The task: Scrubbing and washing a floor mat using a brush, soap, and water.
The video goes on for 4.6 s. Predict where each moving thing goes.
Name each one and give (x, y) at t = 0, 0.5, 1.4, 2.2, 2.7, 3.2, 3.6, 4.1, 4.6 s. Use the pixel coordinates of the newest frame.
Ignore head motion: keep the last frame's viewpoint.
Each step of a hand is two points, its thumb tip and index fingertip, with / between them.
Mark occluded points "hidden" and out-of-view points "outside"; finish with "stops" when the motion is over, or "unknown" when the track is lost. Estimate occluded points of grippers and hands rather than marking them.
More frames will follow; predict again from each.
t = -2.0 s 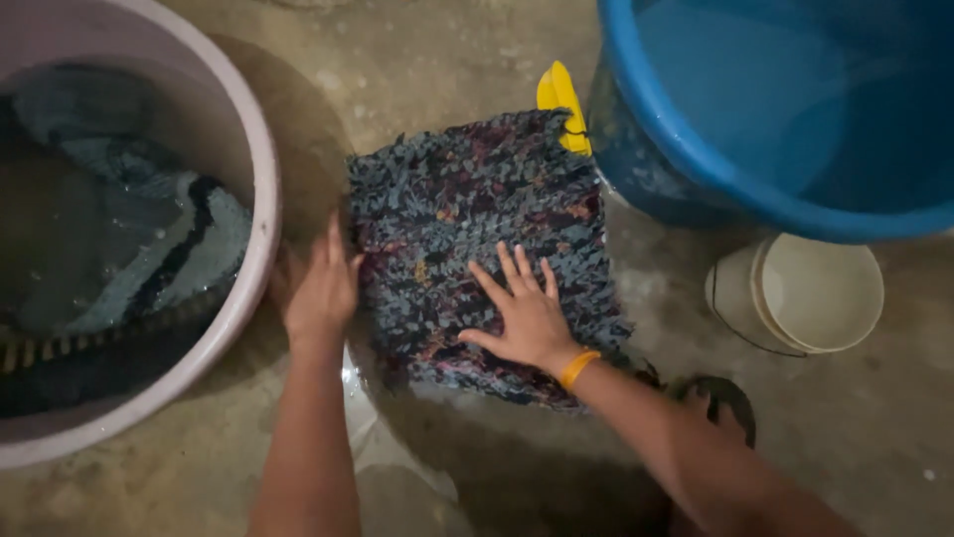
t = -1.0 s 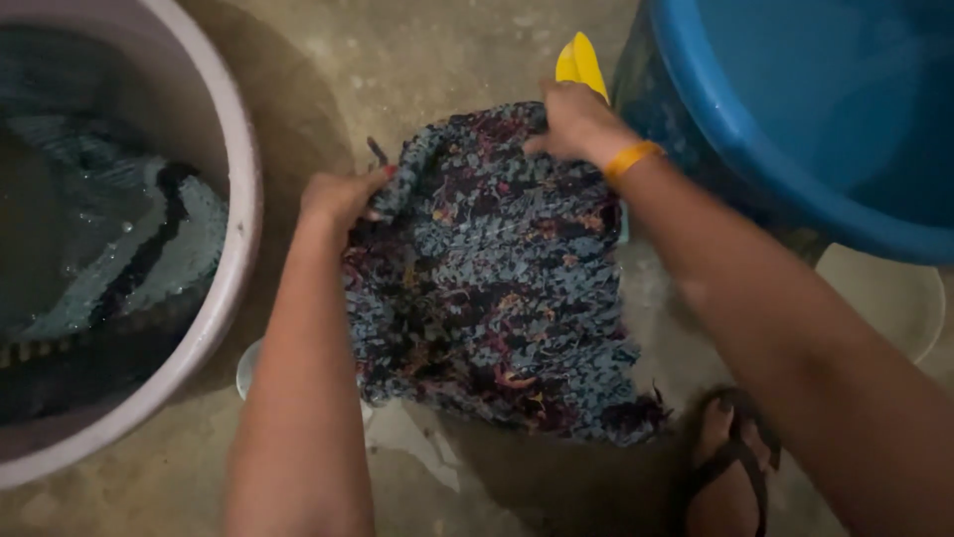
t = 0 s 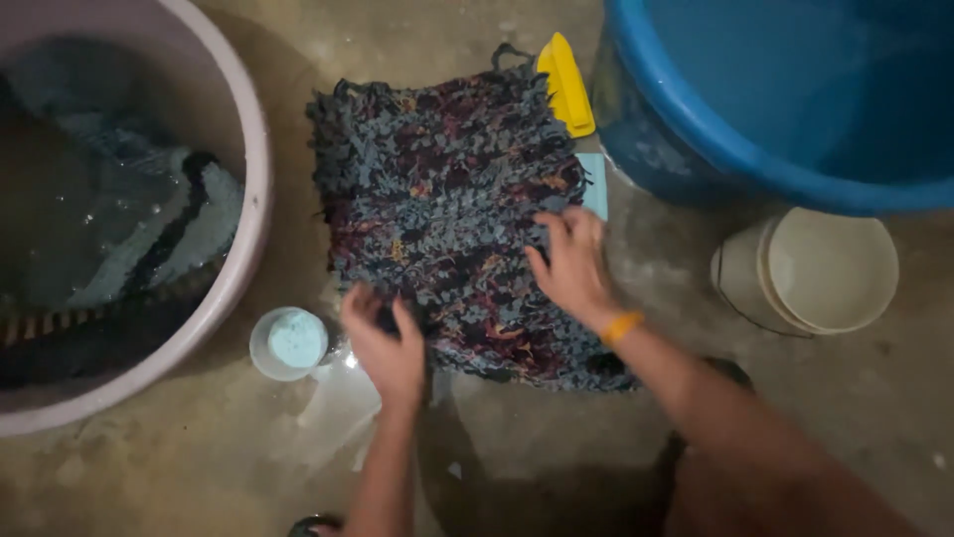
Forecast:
dark multicolored shaggy rag mat: (459, 228) (451, 226) (452, 246) (451, 262) stops
light blue soap bar: (593, 185) (593, 185) (593, 185) (593, 185) (571, 199) (607, 257) (623, 253) (452, 271) (424, 311)
left hand: (407, 302)/(362, 282) (389, 340)/(371, 326) (343, 314)/(321, 332) (407, 409)/(361, 359) (486, 432)/(417, 337) (487, 443)/(420, 339) (483, 444)/(422, 345) stops
right hand: (525, 253)/(534, 218) (563, 305)/(589, 293) (639, 288)/(604, 280) (583, 292)/(612, 301) (573, 222)/(543, 124) (593, 261)/(638, 236) (624, 247)/(625, 246) (447, 308)/(447, 255) (449, 322)/(429, 285)

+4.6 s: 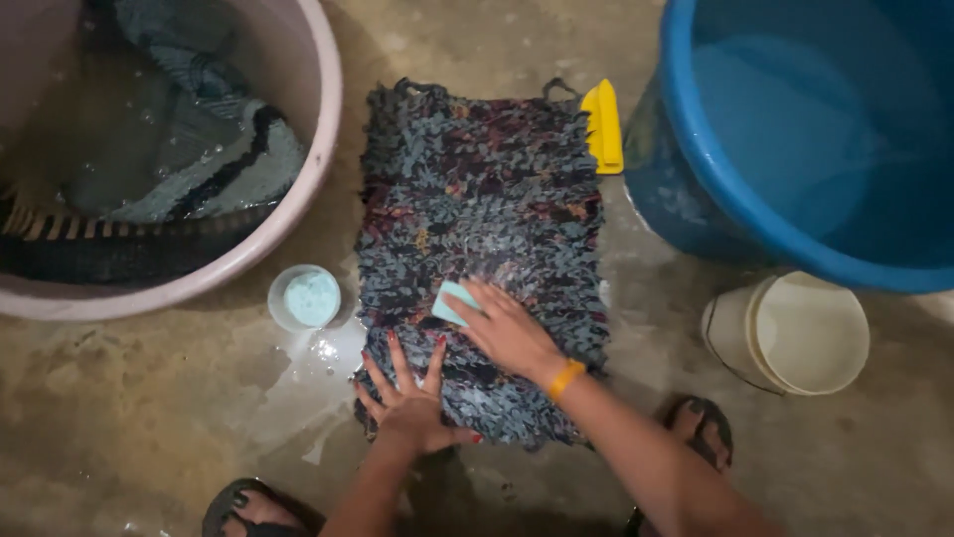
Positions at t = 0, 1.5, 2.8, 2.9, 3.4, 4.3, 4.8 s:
light blue soap bar: (456, 304) (535, 359) (535, 359) (535, 359) (535, 359) (535, 359) (517, 337)
left hand: (476, 444)/(441, 341) (591, 241)/(577, 240) (467, 195)/(477, 178) (457, 206)/(464, 191) (435, 177)/(480, 178) (474, 194)/(474, 183) (435, 277)/(422, 250)
right hand: (469, 323)/(458, 284) (763, 132)/(763, 139) (752, 141)/(757, 153) (756, 111)/(748, 112) (628, 84)/(606, 78) (522, 195)/(515, 176) (493, 368)/(488, 320)

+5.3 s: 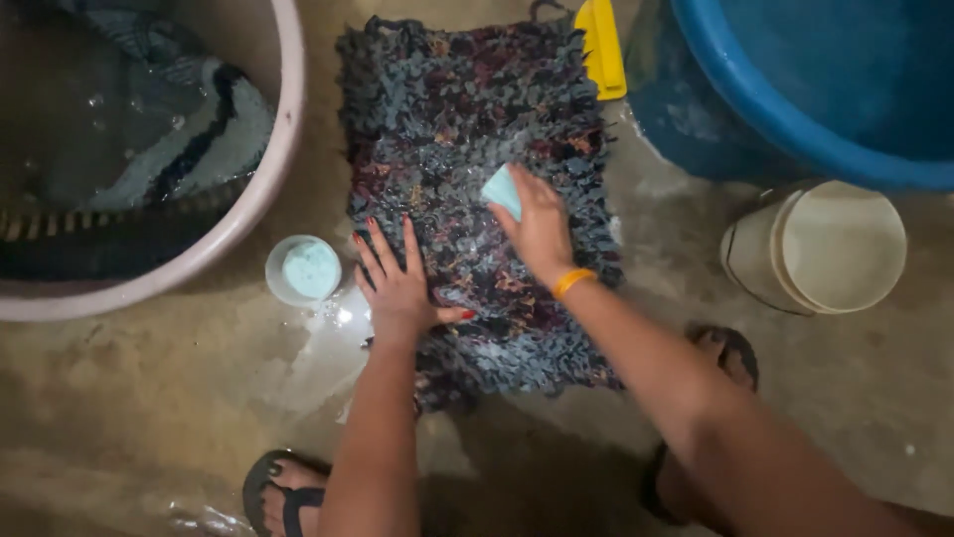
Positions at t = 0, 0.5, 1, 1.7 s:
light blue soap bar: (504, 192) (508, 186) (437, 209) (386, 195)
left hand: (469, 320)/(400, 218) (466, 331)/(403, 226) (467, 334)/(408, 229) (466, 338)/(410, 237)
right hand: (494, 204)/(512, 163) (506, 214)/(510, 175) (446, 231)/(445, 191) (418, 222)/(396, 177)

